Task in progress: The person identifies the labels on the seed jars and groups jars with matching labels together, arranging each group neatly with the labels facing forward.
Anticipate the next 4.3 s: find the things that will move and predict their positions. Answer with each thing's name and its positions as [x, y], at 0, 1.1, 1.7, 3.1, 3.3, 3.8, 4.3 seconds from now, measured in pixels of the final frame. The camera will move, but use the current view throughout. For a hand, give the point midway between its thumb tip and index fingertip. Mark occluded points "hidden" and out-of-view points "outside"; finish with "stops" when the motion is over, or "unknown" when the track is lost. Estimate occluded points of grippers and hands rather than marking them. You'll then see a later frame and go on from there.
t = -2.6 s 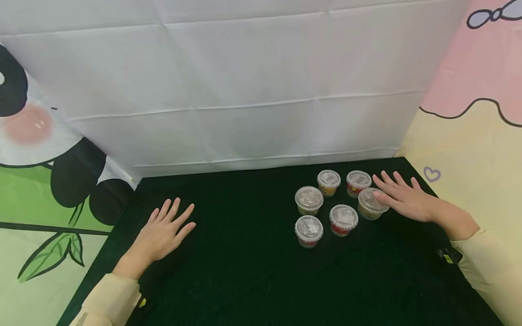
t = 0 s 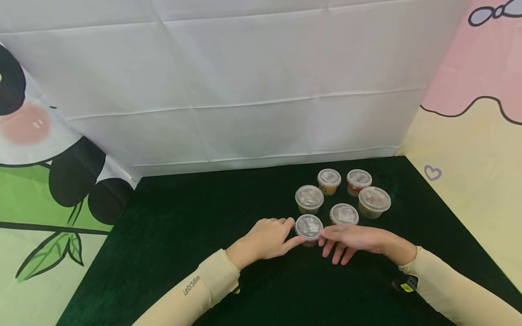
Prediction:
seed jar with red label: [309, 229] [308, 228] [295, 213] [274, 196] stops
left hand: [290, 233] [289, 233] [279, 212] [260, 192] [260, 193] [260, 196] [260, 198]
right hand: [314, 235] [308, 238] [296, 217] [278, 183] stops

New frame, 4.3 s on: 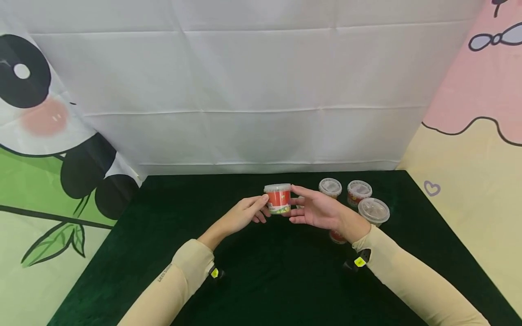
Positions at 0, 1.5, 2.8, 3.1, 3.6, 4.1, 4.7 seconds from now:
seed jar with red label: [278, 199] [276, 196] [274, 204] [274, 203] [273, 203] [272, 203] [258, 199]
left hand: [262, 201] [264, 200] [261, 201] [261, 201] [260, 197] [259, 196] [245, 194]
right hand: [282, 187] [280, 186] [276, 187] [275, 190] [276, 189] [274, 189] [261, 187]

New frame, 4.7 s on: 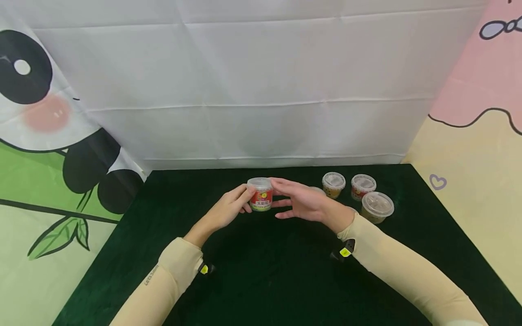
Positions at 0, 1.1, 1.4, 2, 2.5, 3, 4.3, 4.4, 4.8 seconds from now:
seed jar with red label: [260, 194] [234, 185] [230, 182] stops
left hand: [248, 189] [221, 183] [217, 181] [213, 177] [213, 176] [213, 176] [216, 168] [220, 169] [243, 171]
right hand: [263, 181] [233, 178] [230, 178] [228, 177] [227, 177] [227, 178] [231, 178] [236, 177] [268, 175]

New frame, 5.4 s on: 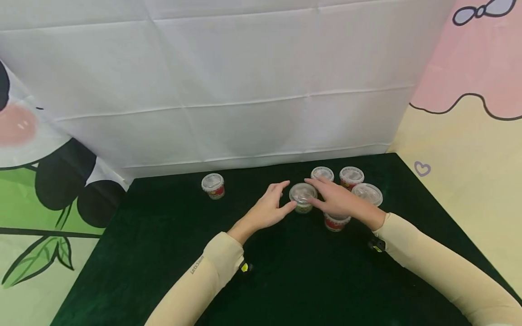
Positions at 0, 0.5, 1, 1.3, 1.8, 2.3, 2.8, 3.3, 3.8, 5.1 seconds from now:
wide seed jar with yellow label: [303, 197] [303, 196] [302, 198] [297, 194] [283, 183] [275, 187] stops
left hand: [285, 191] [289, 200] [288, 200] [284, 194] [267, 174] [257, 173] stops
right hand: [299, 189] [302, 192] [301, 195] [296, 192] [289, 173] [280, 177] [277, 178] [279, 176] [278, 176] [274, 178]

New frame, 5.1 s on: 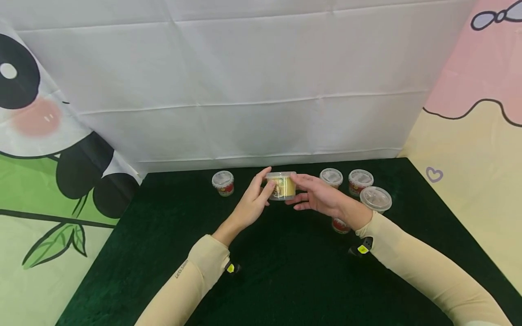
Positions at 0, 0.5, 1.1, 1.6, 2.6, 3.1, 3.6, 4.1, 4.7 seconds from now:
wide seed jar with yellow label: [281, 186] [280, 186] [281, 188] [281, 189] [279, 191] [273, 192] [266, 198] [259, 203] [239, 207]
left hand: [265, 175] [263, 174] [265, 175] [264, 176] [260, 177] [255, 179] [248, 185] [241, 189] [222, 198]
right hand: [284, 178] [283, 176] [282, 179] [282, 178] [280, 179] [274, 181] [268, 187] [262, 193] [242, 196]

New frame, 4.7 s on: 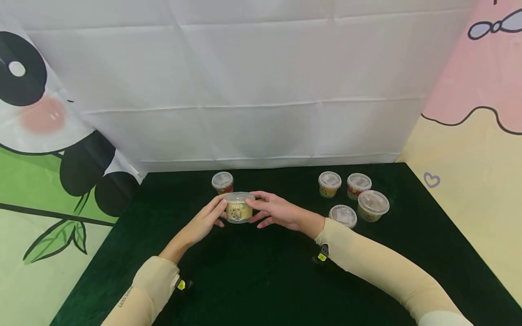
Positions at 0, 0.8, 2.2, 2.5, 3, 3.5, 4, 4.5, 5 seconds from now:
wide seed jar with yellow label: [238, 207] [219, 218] [215, 226] [215, 228] [214, 228] [215, 228] [215, 229] [218, 234] [218, 234]
left hand: [222, 198] [202, 206] [196, 217] [198, 221] [198, 221] [199, 221] [198, 222] [205, 216] [250, 204]
right hand: [242, 197] [218, 208] [213, 219] [212, 224] [212, 224] [213, 224] [213, 224] [221, 221] [271, 200]

